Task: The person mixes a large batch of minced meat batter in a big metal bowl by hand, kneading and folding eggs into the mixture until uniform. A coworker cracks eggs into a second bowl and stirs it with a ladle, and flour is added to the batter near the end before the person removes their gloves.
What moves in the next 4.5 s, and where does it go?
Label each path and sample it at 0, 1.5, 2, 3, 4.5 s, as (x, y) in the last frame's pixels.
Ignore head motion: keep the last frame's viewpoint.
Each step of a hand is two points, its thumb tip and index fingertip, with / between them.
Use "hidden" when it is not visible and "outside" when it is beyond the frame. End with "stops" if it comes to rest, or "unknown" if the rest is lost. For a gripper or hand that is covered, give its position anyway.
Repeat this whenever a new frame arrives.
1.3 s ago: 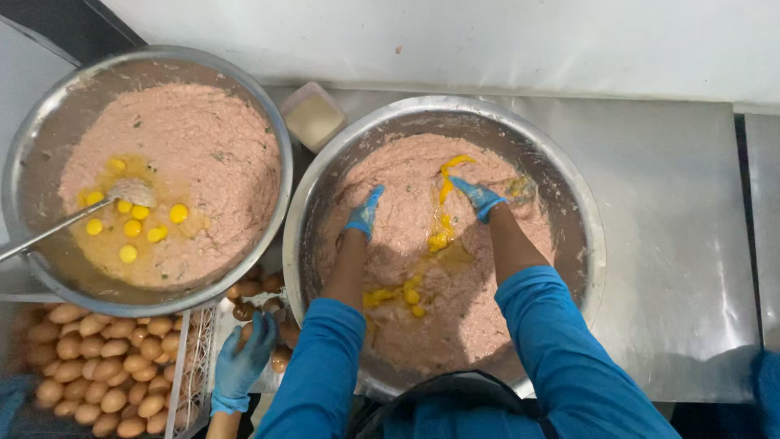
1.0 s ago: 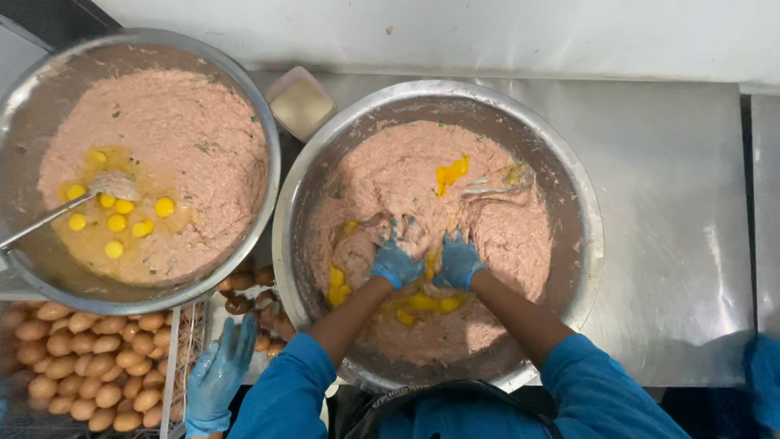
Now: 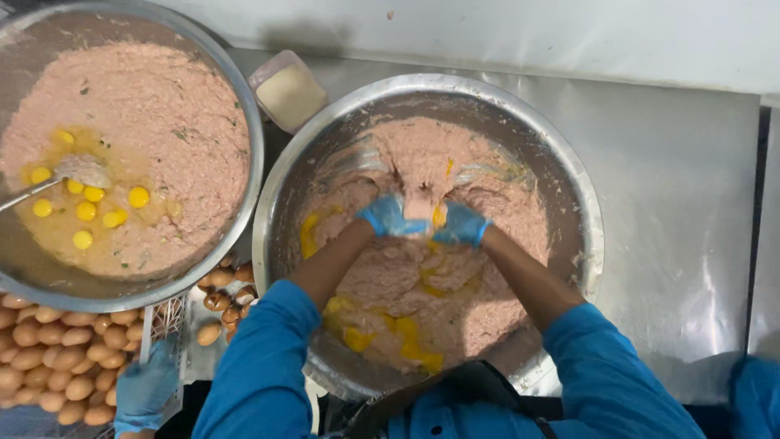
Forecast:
pink minced meat batter: (424, 244) (419, 235) (426, 228) (424, 228) (423, 234)
left hand: (429, 227)/(422, 207) (347, 232)/(324, 222) (415, 260)/(414, 246) (401, 233)/(401, 225) (365, 255)/(339, 237)
right hand: (423, 235)/(428, 219) (486, 246)/(496, 234) (457, 263)/(436, 264) (440, 256)/(426, 247) (471, 252)/(481, 236)

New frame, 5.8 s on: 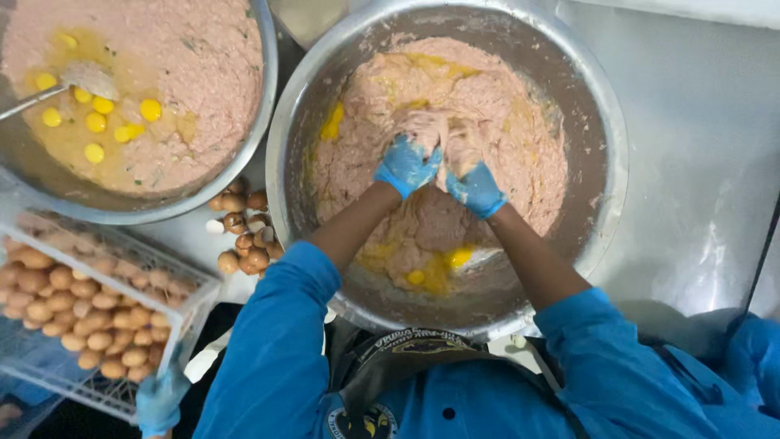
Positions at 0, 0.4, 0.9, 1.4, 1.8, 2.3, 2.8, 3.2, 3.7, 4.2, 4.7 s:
pink minced meat batter: (436, 159) (435, 167) (440, 158) (436, 167) (440, 171) (437, 167) (438, 180) (433, 183) (440, 165) stops
left hand: (437, 152)/(426, 142) (380, 116)/(349, 113) (418, 183)/(414, 186) (380, 217)/(377, 233) (422, 195)/(430, 193) (404, 214)/(395, 191) (409, 225)/(403, 213) (406, 225)/(399, 212) (325, 141)/(318, 141) (430, 182)/(399, 156) (369, 182)/(354, 170)
right hand: (443, 168)/(440, 159) (482, 141)/(512, 142) (484, 184)/(458, 184) (500, 220)/(497, 227) (461, 206)/(436, 203) (486, 237)/(483, 221) (472, 288)/(481, 286) (452, 289)/(462, 285) (536, 176)/(535, 167) (442, 202)/(441, 180) (501, 185)/(514, 176)

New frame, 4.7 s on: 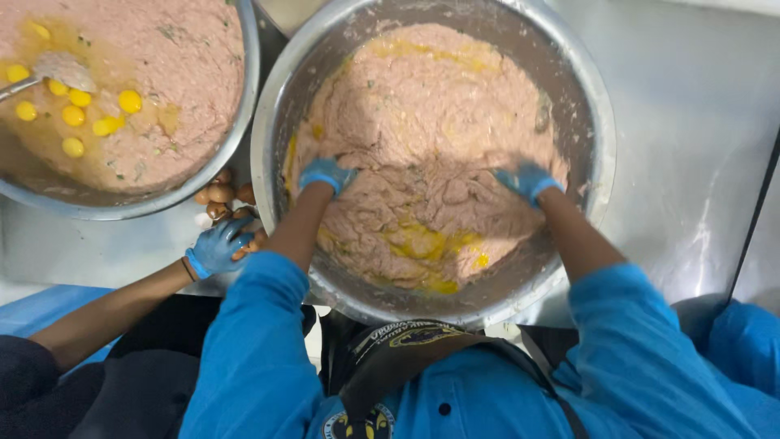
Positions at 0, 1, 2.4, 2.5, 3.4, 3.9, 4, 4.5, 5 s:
left hand: (357, 172)/(342, 160) (388, 185)/(412, 186) (373, 156)/(348, 156) (357, 163)/(339, 173) (363, 210)/(371, 220) (424, 121)/(416, 108) (431, 106)/(418, 84) (372, 96)/(355, 93) (377, 163)/(355, 151)
right hand: (490, 173)/(504, 164) (446, 203)/(435, 208) (486, 151)/(489, 131) (499, 164)/(509, 153) (483, 217)/(471, 218) (423, 138)/(426, 116) (419, 120)/(425, 97) (471, 118)/(461, 130) (490, 167)/(499, 168)

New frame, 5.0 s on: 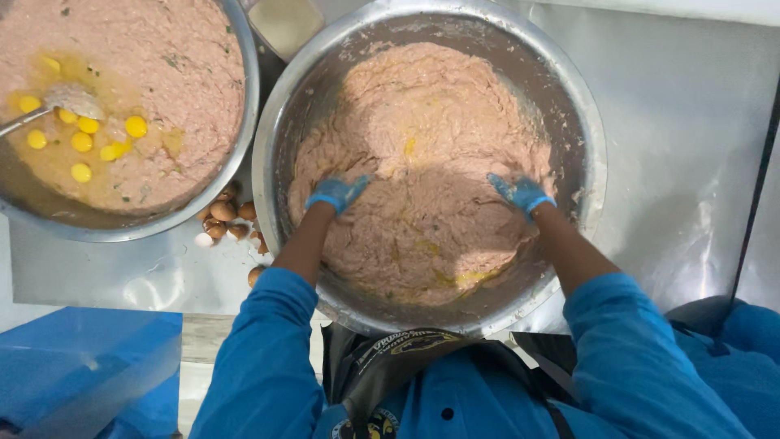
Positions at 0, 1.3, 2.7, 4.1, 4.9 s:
left hand: (374, 178)/(353, 167) (417, 132)/(406, 107) (363, 174)/(388, 173) (376, 92)/(353, 92) (344, 154)/(338, 165)
right hand: (486, 178)/(495, 178) (412, 135)/(419, 131) (444, 189)/(428, 201) (440, 95)/(442, 78) (482, 164)/(488, 164)

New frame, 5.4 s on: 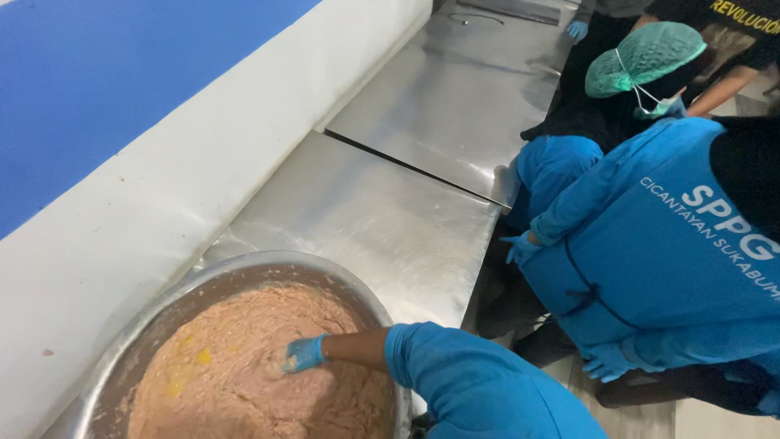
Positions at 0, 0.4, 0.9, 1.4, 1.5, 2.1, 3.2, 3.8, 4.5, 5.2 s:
pink minced meat batter: (256, 378) (247, 389) (262, 406) (264, 400) (265, 397) (267, 397) (251, 409) stops
left hand: (266, 393)/(279, 396) (252, 404)/(253, 416) (193, 398)/(176, 396) (183, 429)/(220, 408) (186, 399)/(219, 379) outside (257, 414)/(256, 413) (280, 422)/(270, 424) (253, 432)/(268, 407) outside/(243, 404)
right hand: (262, 387)/(272, 382) (304, 404)/(303, 417) (209, 387)/(193, 384) (247, 355)/(252, 369) (227, 370)/(233, 387) (300, 359)/(295, 390) (300, 367)/(292, 366) (269, 334)/(255, 359) (276, 332)/(254, 373) (279, 407)/(272, 426)

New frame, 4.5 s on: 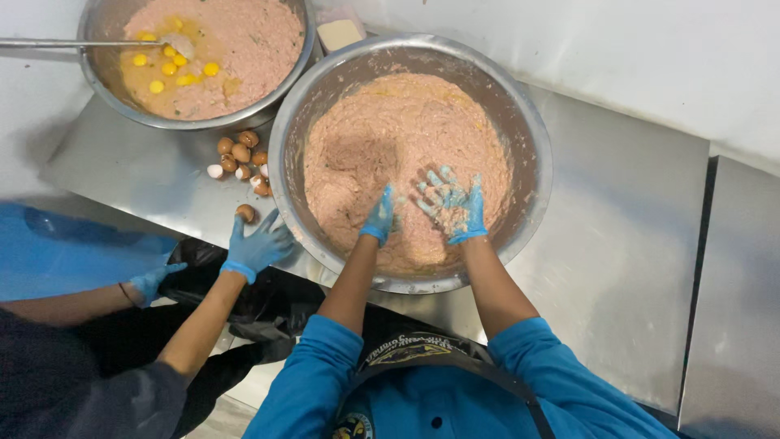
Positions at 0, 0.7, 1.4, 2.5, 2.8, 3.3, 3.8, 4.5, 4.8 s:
left hand: (392, 178)/(408, 186) (383, 176)/(414, 162) (439, 219)/(430, 184) (396, 198)/(426, 195) (412, 206)/(431, 206) (404, 177)/(418, 185) (413, 181)/(404, 177) (442, 231)/(443, 209) (422, 240)/(438, 219)
right hand: (479, 172)/(439, 163) (414, 192)/(397, 192) (401, 219)/(402, 201) (471, 172)/(417, 160) (462, 176)/(402, 169) (457, 194)/(428, 183) (419, 211)/(399, 206) (414, 211)/(405, 205) (436, 165)/(433, 186)

